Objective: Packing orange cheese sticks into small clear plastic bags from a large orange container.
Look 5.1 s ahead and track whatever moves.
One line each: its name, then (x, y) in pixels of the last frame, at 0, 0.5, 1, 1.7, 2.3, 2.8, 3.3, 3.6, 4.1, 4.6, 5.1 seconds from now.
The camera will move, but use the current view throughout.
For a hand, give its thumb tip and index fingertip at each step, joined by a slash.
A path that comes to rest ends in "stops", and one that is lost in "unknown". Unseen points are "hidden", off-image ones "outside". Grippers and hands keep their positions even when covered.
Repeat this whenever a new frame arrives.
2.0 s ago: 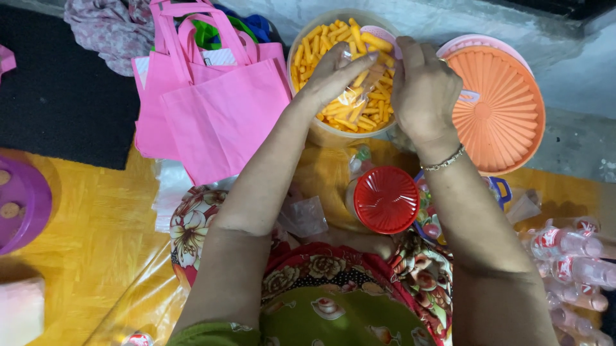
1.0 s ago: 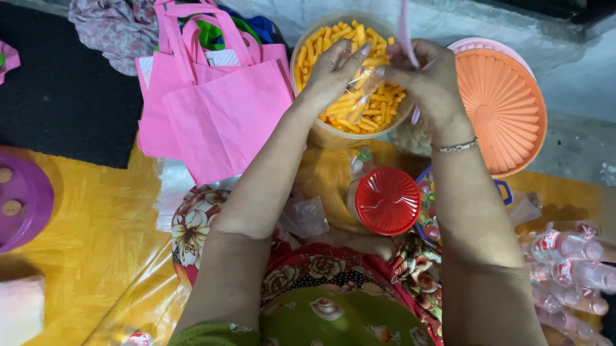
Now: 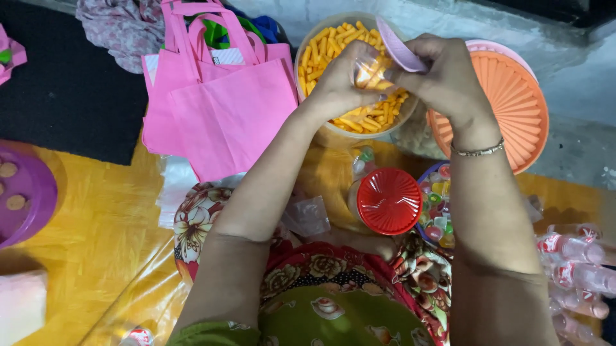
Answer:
small clear bag of cheese sticks: (372, 75) (378, 88) (377, 100) (375, 116) (372, 109) (371, 118) (372, 129) (373, 117) (347, 98) (323, 97) (333, 104)
lilac plastic scoop: (403, 50) (406, 63) (391, 70) (410, 94) (407, 102) (410, 96) (405, 108) (413, 102) (397, 83) (380, 95) (368, 102)
left hand: (383, 96)/(375, 58) (379, 117)/(383, 87) (382, 117)/(388, 88) (383, 117)/(388, 100) (380, 83)/(392, 86) (382, 87)/(393, 91) (382, 100)/(393, 98) (385, 119)/(389, 80) (350, 115)/(339, 84) (333, 114)/(313, 82) (342, 123)/(327, 94)
right hand: (390, 80)/(393, 65) (411, 70)/(409, 68) (411, 90)/(400, 82) (419, 110)/(416, 98) (403, 119)/(410, 90) (404, 112)/(406, 96) (402, 123)/(406, 114) (406, 116)/(411, 110) (394, 105)/(398, 90) (400, 97)/(399, 98) (381, 107)/(384, 105)

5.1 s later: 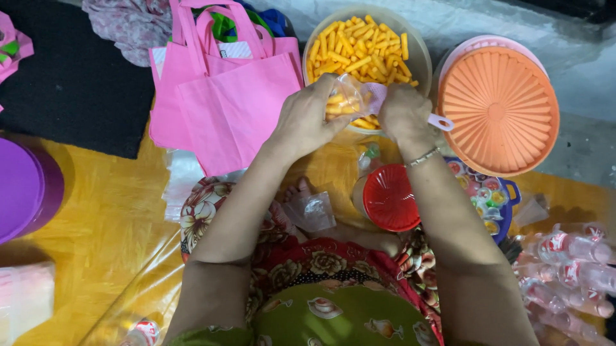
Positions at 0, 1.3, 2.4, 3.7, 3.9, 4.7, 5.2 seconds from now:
small clear bag of cheese sticks: (345, 100) (343, 83) (386, 93) (391, 67) (366, 52) (336, 70) (341, 70)
lilac plastic scoop: (377, 99) (398, 81) (417, 78) (441, 38) (438, 35) (394, 75) (389, 74)
left hand: (353, 119)/(338, 90) (352, 92)/(346, 73) (383, 111)/(378, 75) (402, 96)/(381, 51) (369, 85)/(348, 46) (356, 95)/(324, 64) (353, 91)/(331, 65)
right hand: (391, 104)/(394, 102) (413, 89)/(409, 81) (441, 76)/(432, 72) (407, 66)/(426, 65) (408, 65)/(439, 50) (407, 85)/(410, 77) (407, 85)/(408, 70)

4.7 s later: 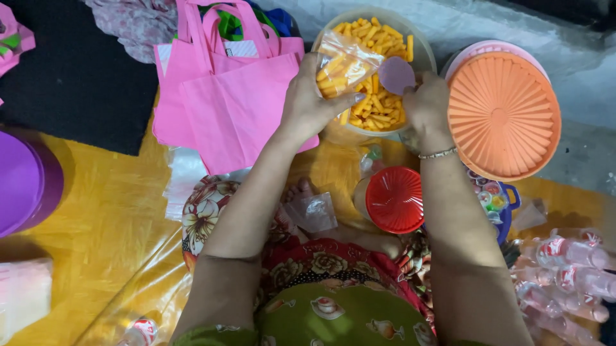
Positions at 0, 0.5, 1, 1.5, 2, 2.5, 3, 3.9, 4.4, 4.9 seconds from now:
small clear bag of cheese sticks: (344, 70) (348, 70) (353, 80) (354, 83) (353, 85) (387, 98) (396, 87) (399, 99) (405, 106) (412, 113)
lilac plastic scoop: (398, 77) (393, 76) (389, 96) (380, 100) (399, 81) (443, 50) (438, 58) (459, 62) (448, 70) (449, 71)
left hand: (362, 96)/(332, 63) (360, 91)/(338, 65) (365, 96)/(346, 73) (364, 102)/(347, 74) (366, 109)/(343, 75) (389, 116)/(376, 83) (400, 97)/(390, 71) (407, 112)/(398, 90) (412, 118)/(399, 103) (405, 123)/(412, 104)
right hand: (411, 87)/(413, 79) (411, 86)/(412, 71) (380, 92)/(401, 93) (388, 89)/(397, 103) (388, 81)/(408, 88) (433, 51)/(458, 67) (430, 57)/(456, 72) (423, 78)/(467, 60) (417, 89)/(444, 80) (424, 99)/(433, 93)

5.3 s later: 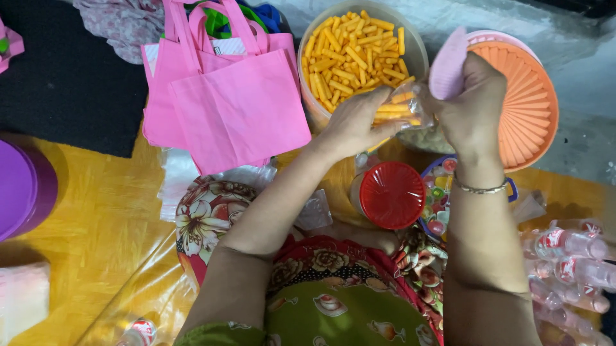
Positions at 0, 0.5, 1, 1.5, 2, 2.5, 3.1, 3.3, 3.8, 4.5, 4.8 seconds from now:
small clear bag of cheese sticks: (398, 110) (381, 112) (385, 131) (382, 125) (378, 126) (377, 137) (346, 124) (346, 129) (298, 147) (246, 165) (266, 172)
lilac plastic scoop: (448, 66) (421, 95) (445, 95) (449, 95) (421, 103) (428, 107) (587, 141) (554, 145) (615, 166) (426, 121) (395, 115)
round orange ribbed lid: (506, 107) (506, 107) (506, 107) (506, 107) (506, 107) (506, 107) (506, 107) (501, 109) (547, 110) (373, 67) (360, 64)
left hand: (406, 125)/(389, 104) (399, 121)/(392, 93) (392, 111)/(403, 109) (396, 117)/(399, 93) (390, 101)/(392, 96) (400, 115)/(397, 104) (360, 99)/(357, 98) (356, 103)/(355, 102) (296, 121)/(291, 120) (230, 138)/(230, 141) (261, 140)/(261, 143)
right hand: (415, 86)/(429, 75) (396, 104)/(403, 88) (406, 103)/(416, 84) (407, 106)/(414, 103) (411, 101)/(416, 105) (405, 106)/(409, 112) (562, 140)/(566, 159) (533, 144)/(530, 157) (564, 158)/(563, 163) (403, 107)/(399, 121) (373, 110)/(373, 127)

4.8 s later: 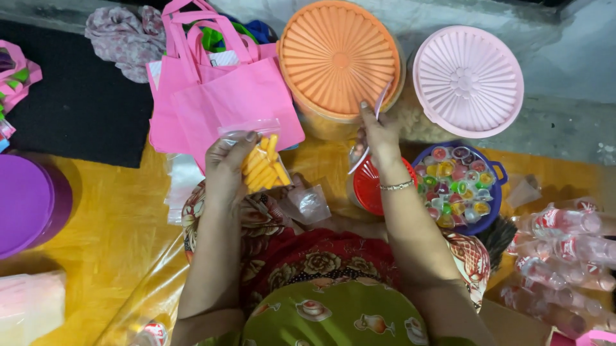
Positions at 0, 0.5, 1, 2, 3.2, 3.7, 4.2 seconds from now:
small clear bag of cheese sticks: (261, 160) (286, 168) (313, 188) (356, 209) (365, 223) (365, 221) (359, 222)
lilac plastic scoop: (379, 106) (329, 116) (346, 73) (359, 73) stops
left hand: (255, 131)/(255, 134) (288, 142)/(287, 139) (319, 168)/(327, 161) (356, 204)/(356, 202) (364, 215)/(371, 218) (365, 210)/(366, 204) (362, 201)/(362, 196)
right hand: (359, 103)/(361, 120) (339, 134)/(344, 109) (346, 91)/(363, 60) (375, 203)/(380, 201) (375, 217)/(376, 218) (379, 208)/(380, 213) (382, 206)/(384, 211)

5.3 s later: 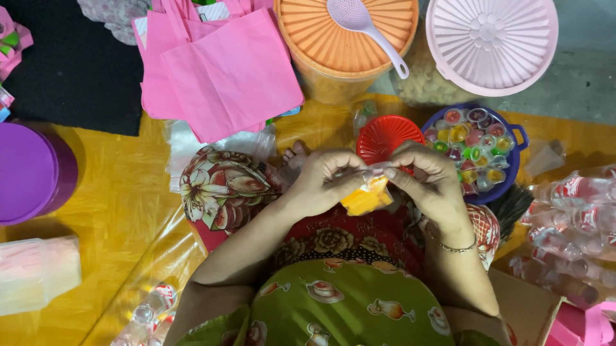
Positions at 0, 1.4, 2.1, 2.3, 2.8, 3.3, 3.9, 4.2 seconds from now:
small clear bag of cheese sticks: (366, 193) (364, 188) (364, 219) (359, 215) (357, 206) (340, 153) (337, 35) (337, 35)
left hand: (367, 179)/(370, 177) (361, 182)/(361, 189) (352, 182)/(349, 183) (352, 184)/(349, 184) (350, 182)/(347, 183) (329, 126)/(333, 123) (240, 115)/(240, 114) (256, 133)/(253, 146)
right hand: (384, 172)/(389, 173) (368, 190)/(368, 178) (387, 185)/(403, 202) (387, 191)/(404, 206) (371, 188)/(376, 197) (371, 135)/(378, 154) (355, 71)/(348, 73) (348, 139)/(351, 149)

